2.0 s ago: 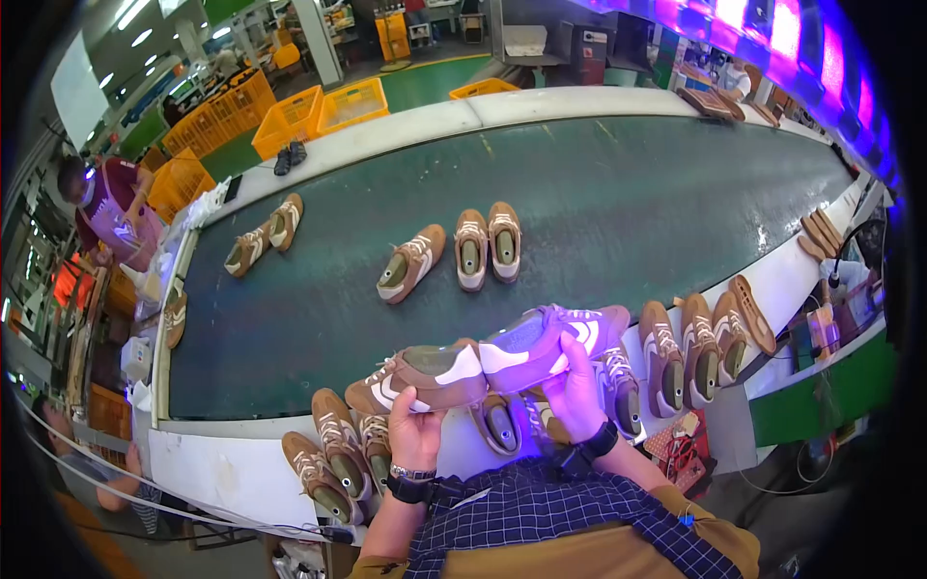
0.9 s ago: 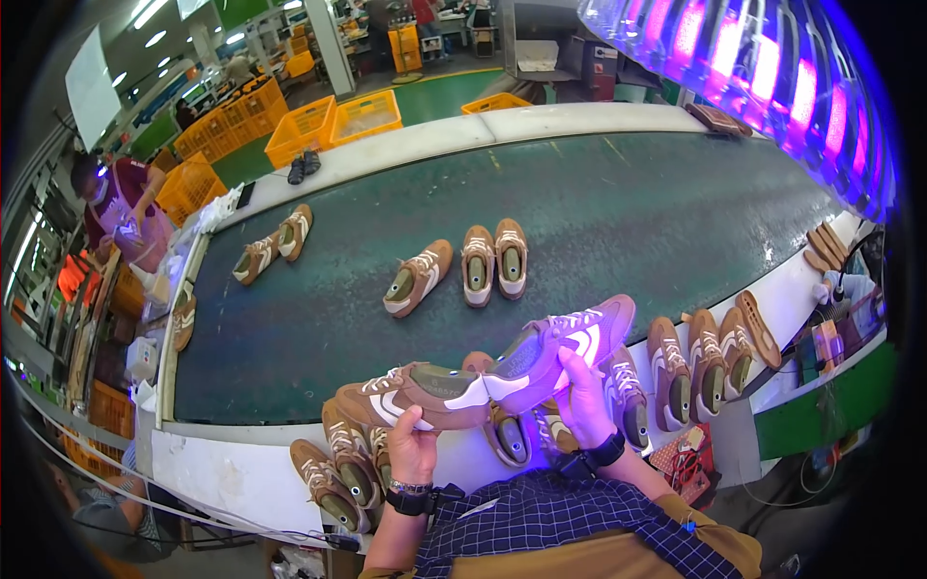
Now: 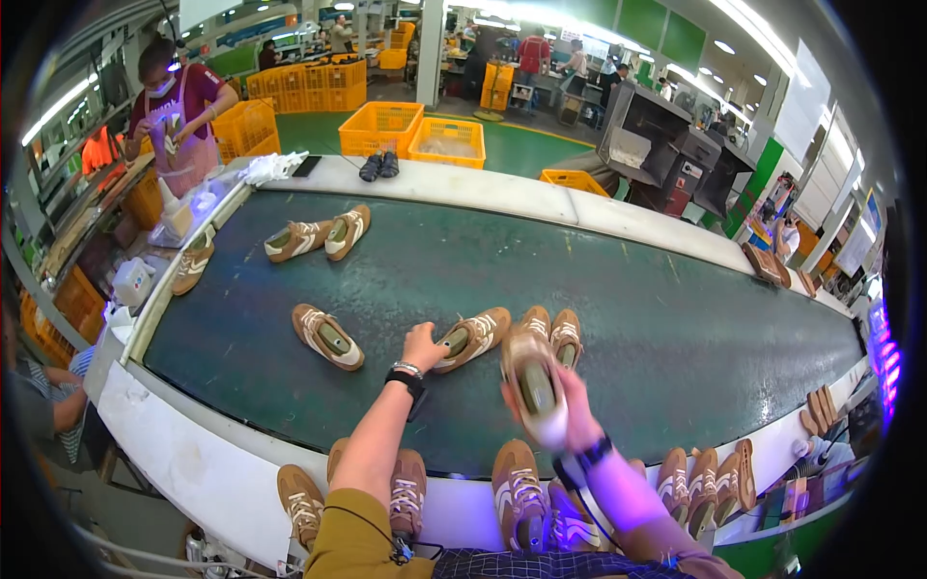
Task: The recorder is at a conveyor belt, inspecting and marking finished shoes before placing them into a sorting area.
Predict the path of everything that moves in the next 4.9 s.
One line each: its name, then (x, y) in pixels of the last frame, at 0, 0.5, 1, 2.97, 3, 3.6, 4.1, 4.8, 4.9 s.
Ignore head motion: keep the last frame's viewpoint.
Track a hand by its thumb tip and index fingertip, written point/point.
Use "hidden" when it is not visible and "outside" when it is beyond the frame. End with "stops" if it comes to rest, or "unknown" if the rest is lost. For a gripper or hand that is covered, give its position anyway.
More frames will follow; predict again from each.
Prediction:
brown sneaker with white stripes: (533, 384) (431, 251) stops
brown sneaker with white stripes: (471, 339) (484, 353) (603, 478) (618, 481) stops
brown sneaker with white stripes: (407, 495) (407, 495) (399, 504) (508, 487) stops
left hand: (445, 347)/(431, 325) (489, 365)/(489, 368) (410, 445)/(393, 434) (465, 474)/(470, 451) (465, 473)/(470, 451) unknown
right hand: (560, 362)/(521, 364) (519, 364)/(505, 366) (634, 478)/(584, 476) (627, 488)/(610, 469) (627, 488)/(610, 470) (626, 489)/(608, 471) (620, 490)/(604, 474) stops

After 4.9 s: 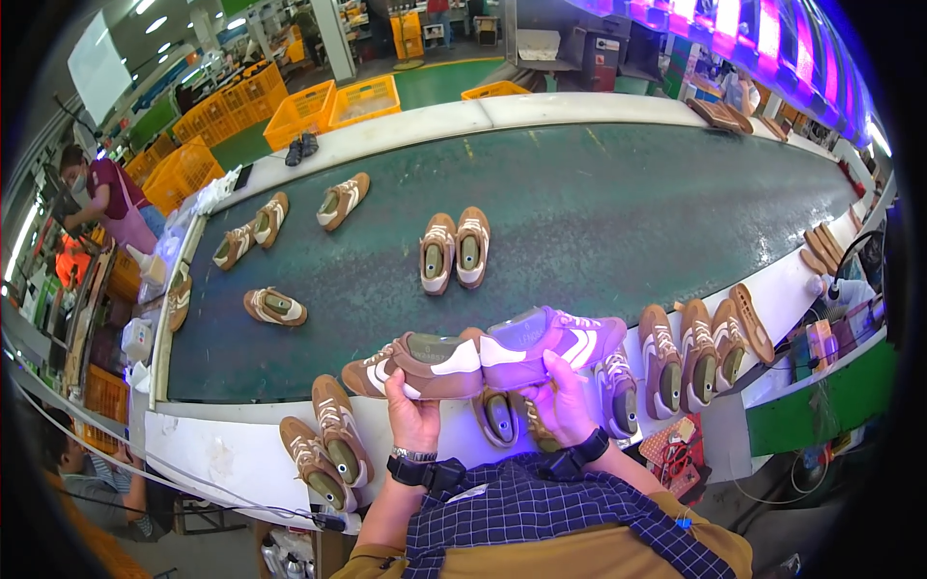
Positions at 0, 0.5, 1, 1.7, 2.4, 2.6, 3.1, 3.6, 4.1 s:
brown sneaker with white stripes: (275, 305) (275, 305) (275, 305) (276, 301) (445, 328) (461, 366) (424, 361) stops
brown sneaker with white stripes: (550, 346) (548, 362) (541, 357) (544, 338) (523, 331) (528, 344) (563, 335) (557, 341) (558, 341)
brown sneaker with white stripes: (416, 366) (438, 404) (461, 425) stops
left hand: (395, 370)/(404, 354) (416, 402)/(424, 387) (386, 361)/(385, 361) (282, 307)/(279, 310) (409, 376)/(437, 324) (423, 372)/(459, 355) (408, 367)/(414, 346) stops
right hand: (552, 353)/(533, 342) (559, 368)/(544, 353) (556, 360)/(534, 346) (582, 366)/(555, 359) (557, 335)/(508, 338) (558, 338)/(517, 336) (569, 343)/(550, 327) (563, 347)/(545, 334) (562, 348)/(546, 334)

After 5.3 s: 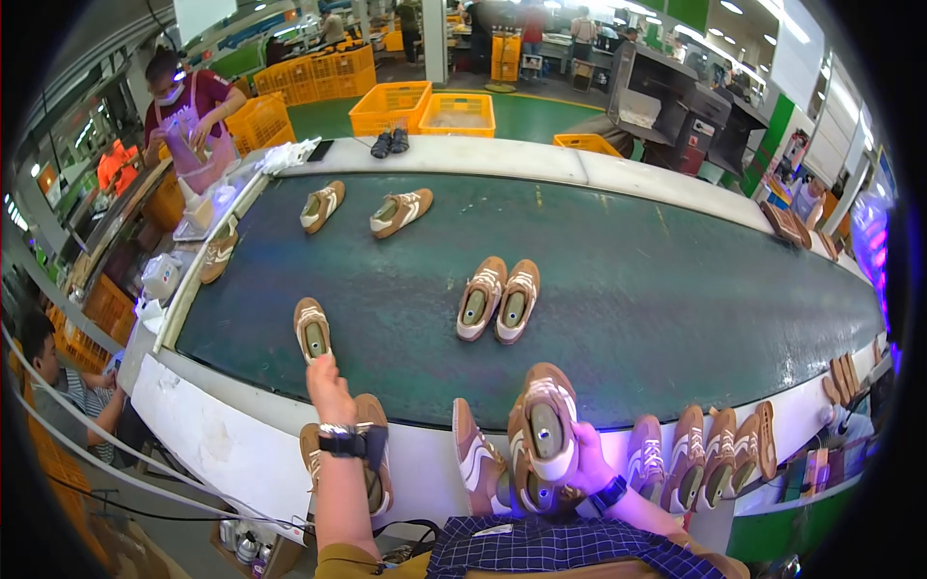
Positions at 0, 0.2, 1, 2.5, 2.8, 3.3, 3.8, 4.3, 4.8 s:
brown sneaker with white stripes: (547, 420) (500, 320) (427, 218) stops
brown sneaker with white stripes: (478, 459) (478, 459) (469, 449) (437, 450) (434, 437) (527, 445) (513, 453) (472, 424) (477, 425)
brown sneaker with white stripes: (481, 297) (481, 297) (481, 297) (454, 308) (525, 391) (628, 456) (597, 468) (623, 427) (616, 429)
left hand: (324, 357)/(324, 353) (402, 391)/(396, 382) (470, 449)/(465, 435) (415, 458)/(443, 451) (411, 450)/(443, 439) (502, 457)/(550, 449) (494, 453)/(523, 451) (461, 431)/(465, 408) (466, 431)/(472, 411)
right hand: (574, 419)/(539, 414) (523, 310)/(495, 301) (584, 412)/(573, 410) (458, 316)/(457, 316) (564, 410)/(519, 390) (637, 502)/(625, 451) (615, 481)/(579, 449) (625, 432)/(616, 412) (617, 431)/(607, 417)

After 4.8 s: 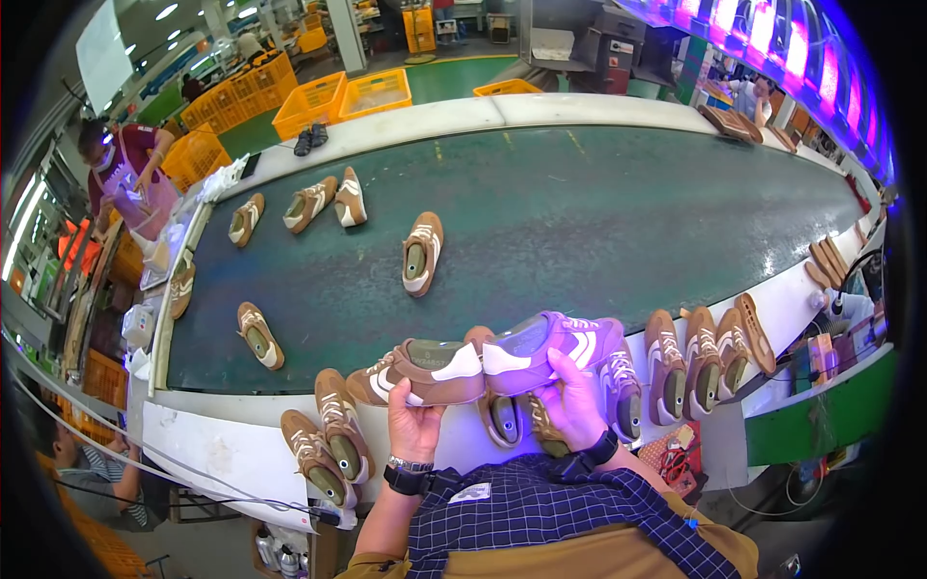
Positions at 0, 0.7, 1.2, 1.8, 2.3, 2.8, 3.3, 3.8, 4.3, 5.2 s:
brown sneaker with white stripes: (419, 373) (423, 373) (416, 375) (302, 312) (302, 303) stops
brown sneaker with white stripes: (550, 350) (552, 352) (554, 353) (521, 355) (430, 191) (447, 189) stops
brown sneaker with white stripes: (422, 253) (422, 253) (422, 253) (422, 253) (405, 254) (465, 270) (576, 377) (563, 376) (561, 368) (574, 332)
brown sneaker with white stripes: (342, 424) (342, 424) (342, 424) (342, 424) (342, 424) (342, 424) (349, 421) (422, 405) (468, 389) (439, 352)
left hand: (404, 380)/(412, 362) (408, 380)/(416, 363) (409, 384)/(414, 367) (293, 334)/(298, 330) (411, 280)/(389, 274) (464, 302)/(461, 290) (359, 424)/(328, 427) (428, 407)/(413, 397) (431, 392)/(453, 389) (433, 367)/(433, 342)
right hand: (554, 352)/(544, 340) (556, 350)/(544, 342) (553, 357)/(544, 345) (547, 349)/(515, 350) (453, 238)/(447, 246) (548, 306)/(536, 304) (598, 378)/(565, 368) (594, 360)/(544, 374) (598, 351)/(525, 385) (592, 330)/(575, 313)

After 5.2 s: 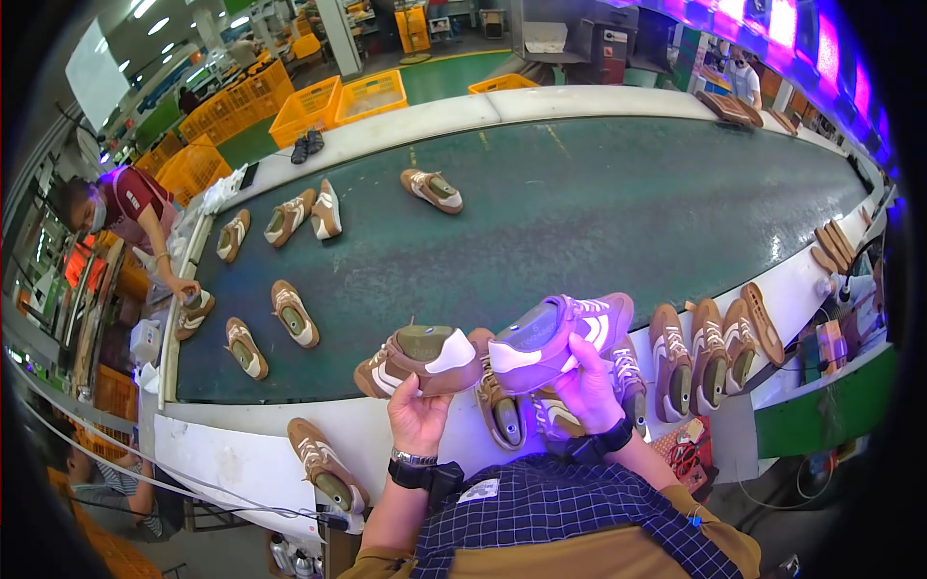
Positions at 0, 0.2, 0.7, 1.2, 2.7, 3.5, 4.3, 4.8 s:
brown sneaker with white stripes: (558, 339) (557, 342) (558, 344) (558, 345) (472, 220) stops
brown sneaker with white stripes: (420, 362) (425, 366) (429, 368) (431, 367) (335, 293) stops
brown sneaker with white stripes: (498, 401) (498, 401) (498, 401) (498, 401) (502, 386) (479, 376) (477, 392) (477, 392)
brown sneaker with white stripes: (555, 417) (555, 417) (555, 417) (555, 417) (555, 407) (540, 367) (540, 381) (540, 385)
left hand: (413, 377)/(416, 351) (419, 382)/(420, 358) (427, 381)/(428, 359) (430, 381)/(431, 361) (518, 408)/(489, 393) (453, 433)/(463, 375) (447, 448)/(459, 388) (455, 414)/(461, 379)
right hand: (576, 337)/(561, 318) (570, 339)/(555, 326) (569, 341)/(554, 333) (570, 342)/(554, 333) (557, 420)/(578, 397) (582, 369)/(530, 366) (562, 386)/(527, 380) (567, 380)/(526, 373)

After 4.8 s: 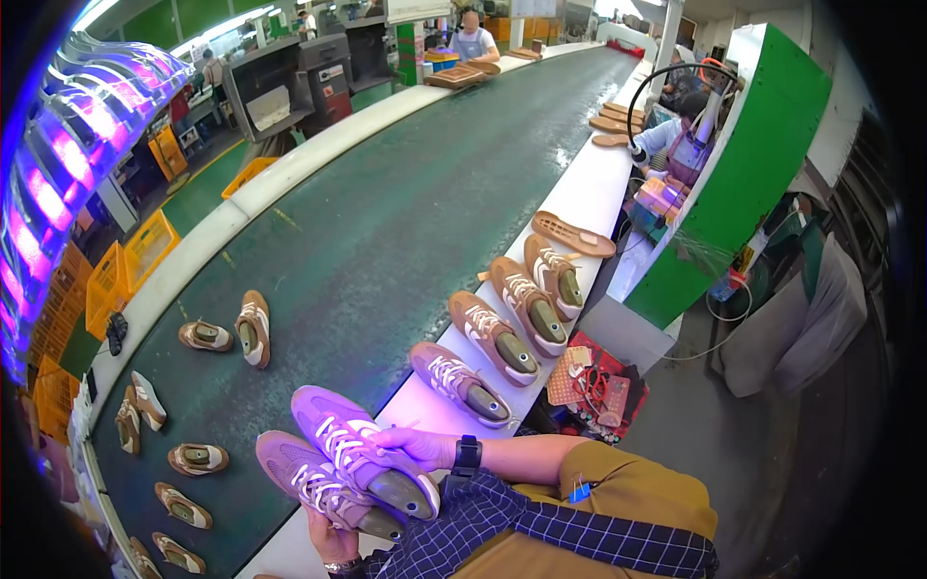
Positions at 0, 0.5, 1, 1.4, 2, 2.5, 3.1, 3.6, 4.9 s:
brown sneaker with white stripes: outside outside outside outside outside outside outside outside (283, 489)
brown sneaker with white stripes: (322, 485) (302, 500) (292, 490) (295, 487) (299, 486) (295, 489) (330, 494) (375, 474) (375, 474)
brown sneaker with white stripes: (362, 450) (357, 405) (371, 404) (372, 407) (375, 406) (380, 402) (393, 416) (411, 425) (358, 405)
left hand: (317, 513)/(309, 480) (294, 520)/(283, 483) (287, 505)/(284, 484) (291, 501)/(290, 481) (295, 498)/(296, 479) (297, 498)/(295, 480) (322, 498)/(323, 476) (287, 570)/outside (287, 495)/(281, 471)
right hand: (372, 437)/(344, 447) (371, 408)/(346, 402) (374, 399)/(363, 383) (374, 403)/(365, 392) (376, 401)/(365, 396) (380, 402)/(370, 393) (396, 404)/(382, 397) (412, 414)/(395, 423) (370, 399)/(350, 381)

